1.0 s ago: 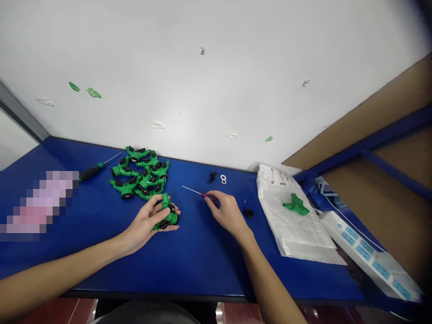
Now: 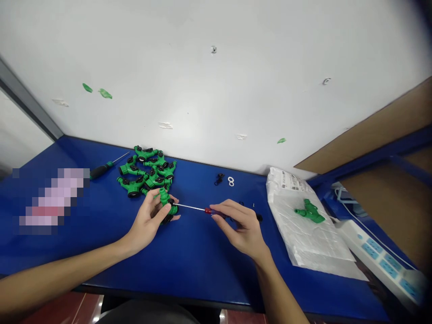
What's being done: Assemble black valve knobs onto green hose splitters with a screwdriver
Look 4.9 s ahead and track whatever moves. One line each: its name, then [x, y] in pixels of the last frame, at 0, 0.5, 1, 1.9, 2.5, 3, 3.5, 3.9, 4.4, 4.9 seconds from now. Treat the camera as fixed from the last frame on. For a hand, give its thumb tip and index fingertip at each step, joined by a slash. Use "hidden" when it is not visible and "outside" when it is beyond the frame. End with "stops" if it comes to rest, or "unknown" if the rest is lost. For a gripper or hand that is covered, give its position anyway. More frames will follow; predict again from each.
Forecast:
left hand: [171, 202]/[170, 195] [172, 203]/[170, 196] [174, 205]/[170, 199] [174, 208]/[170, 200] [170, 208]/[167, 199] [171, 206]/[168, 199] [173, 207]/[171, 199] [173, 208]/[171, 200] stops
right hand: [215, 215]/[207, 208] [214, 218]/[206, 210] [207, 219]/[204, 212] [207, 218]/[207, 219] [206, 222]/[204, 217] [200, 224]/[200, 219] [206, 222]/[201, 219] stops

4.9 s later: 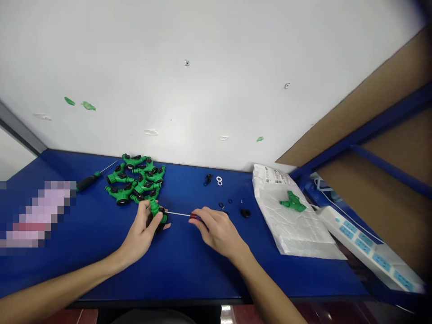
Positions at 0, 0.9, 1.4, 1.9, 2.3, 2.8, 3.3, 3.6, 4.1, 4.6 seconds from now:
green hose splitter with black knobs: [157, 215] [159, 216] [167, 224] [170, 232] [168, 237] [168, 245] [166, 253] [162, 253] [165, 248] [165, 252]
small red-handled screwdriver: [192, 216] [190, 220] [211, 199] [194, 202] stops
black rubber O-ring: [230, 201] [230, 201] [229, 200] [229, 200] [228, 199] [180, 220] [178, 225] [177, 224] [176, 221] [177, 225]
left hand: [162, 210]/[159, 207] [164, 210]/[161, 208] [175, 233]/[173, 205] [172, 223]/[175, 222] [171, 219]/[176, 219] [178, 237]/[183, 233] [175, 238]/[183, 241] [171, 230]/[183, 236] [172, 230]/[181, 232] [174, 235]/[178, 242]
right hand: [192, 219]/[190, 218] [191, 222]/[189, 222] [209, 198]/[210, 207] [223, 195]/[220, 194] [226, 199]/[226, 201] [181, 221]/[179, 223] [181, 227]/[179, 227] [180, 231]/[177, 230] [179, 229]/[181, 227] [179, 232]/[175, 227]

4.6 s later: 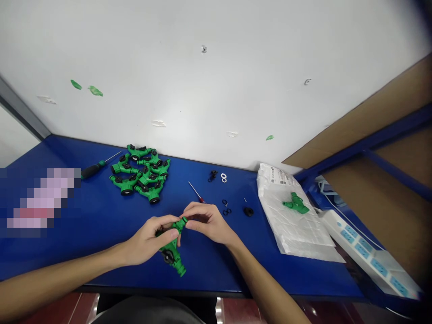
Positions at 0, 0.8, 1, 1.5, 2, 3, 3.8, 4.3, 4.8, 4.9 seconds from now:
green hose splitter with black knobs: [170, 245] [175, 234] [176, 234] [171, 223] [171, 214] [172, 211] [170, 209] [172, 213] [168, 208] [169, 208]
black rubber O-ring: [225, 202] [224, 203] [224, 203] [187, 222] [189, 220] [191, 219] [187, 217] [190, 220] [186, 214] [187, 212]
left hand: [180, 229]/[183, 236] [180, 224]/[180, 213] [180, 223]/[181, 213] [170, 206]/[171, 196] [178, 220]/[175, 200] [176, 213]/[172, 199] [175, 213]/[170, 197] [177, 213]/[174, 200] [175, 213]/[167, 197] [175, 215]/[164, 199]
right hand: [185, 226]/[181, 220] [224, 204]/[224, 202] [224, 201]/[225, 202] [185, 226]/[188, 222] [188, 218]/[187, 215] [189, 221]/[190, 220] [187, 222]/[183, 214] [189, 229]/[186, 219] [185, 220]/[183, 211] [187, 218]/[185, 208]

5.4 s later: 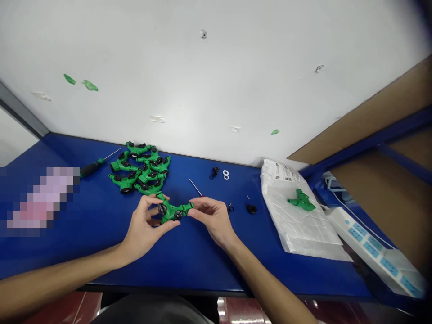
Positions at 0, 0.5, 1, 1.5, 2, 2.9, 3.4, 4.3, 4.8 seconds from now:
green hose splitter with black knobs: [171, 212] [175, 214] [175, 213] [180, 213] [178, 211] [187, 206] [187, 205] [185, 213] [181, 218]
left hand: [177, 222]/[160, 205] [178, 220]/[165, 205] [178, 220]/[167, 191] [177, 215]/[172, 189] [176, 213]/[169, 192] [177, 210]/[173, 190] [178, 210]/[172, 191] [178, 215]/[185, 209] [175, 216]/[184, 219]
right hand: [188, 213]/[190, 203] [191, 216]/[192, 209] [192, 215]/[189, 206] [196, 207]/[195, 201] [192, 206]/[190, 204] [188, 211]/[191, 196] [189, 209]/[192, 194] [188, 216]/[187, 205] [187, 211]/[181, 208]

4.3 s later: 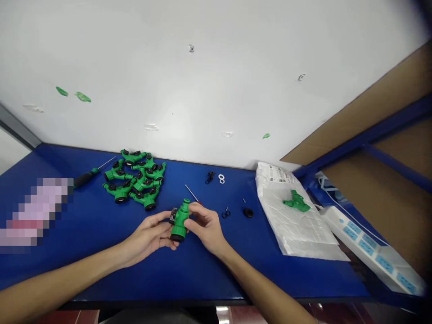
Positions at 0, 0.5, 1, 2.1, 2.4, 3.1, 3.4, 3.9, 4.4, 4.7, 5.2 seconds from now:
green hose splitter with black knobs: [180, 221] [176, 226] [174, 223] [172, 198] [170, 197] [182, 184] [174, 194] [165, 188] stops
green hose splitter without knobs: [296, 202] [296, 202] [296, 202] [296, 202] [296, 202] [296, 202] [296, 202] [296, 202] [296, 202] [297, 202] [281, 196]
left hand: [174, 222]/[181, 215] [171, 224]/[180, 226] [172, 225]/[182, 215] [171, 222]/[169, 221] [168, 223]/[164, 228] [167, 226]/[165, 231] [167, 227]/[166, 232] [168, 228]/[166, 233] [170, 223]/[173, 221] stops
right hand: [183, 223]/[183, 212] [183, 218]/[177, 215] [186, 218]/[182, 216] [180, 206]/[185, 198] [171, 209]/[177, 189] [183, 191]/[183, 185] [181, 191]/[183, 190] [168, 187]/[170, 188] [257, 189]/[255, 191] [290, 201]/[296, 198] [271, 195]/[276, 191]

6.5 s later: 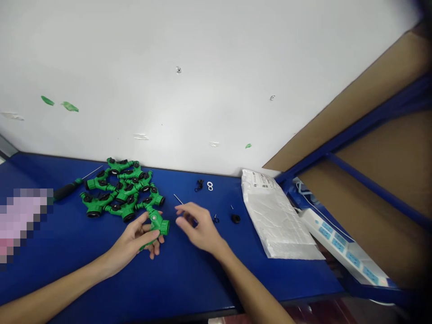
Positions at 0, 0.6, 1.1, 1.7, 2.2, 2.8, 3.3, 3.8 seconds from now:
green hose splitter without knobs: [155, 224] [153, 229] [151, 229] [151, 235] [152, 237] [152, 240] [153, 246] [152, 242]
white ring washer: [209, 184] [209, 184] [208, 190] [164, 233] [161, 234] [162, 241] hidden hidden
left hand: [162, 228]/[162, 213] [163, 229]/[160, 220] [162, 229]/[161, 221] [159, 224]/[163, 225] [160, 224]/[165, 225] [162, 229]/[164, 234] [164, 233]/[164, 248] [165, 231]/[167, 234]
right hand: [177, 218]/[175, 208] [214, 190]/[214, 185] [206, 190]/[208, 191] [164, 232]/[166, 228] [163, 233]/[162, 230] [157, 243]/[162, 233] [159, 254]/[165, 238] [158, 248]/[169, 238]

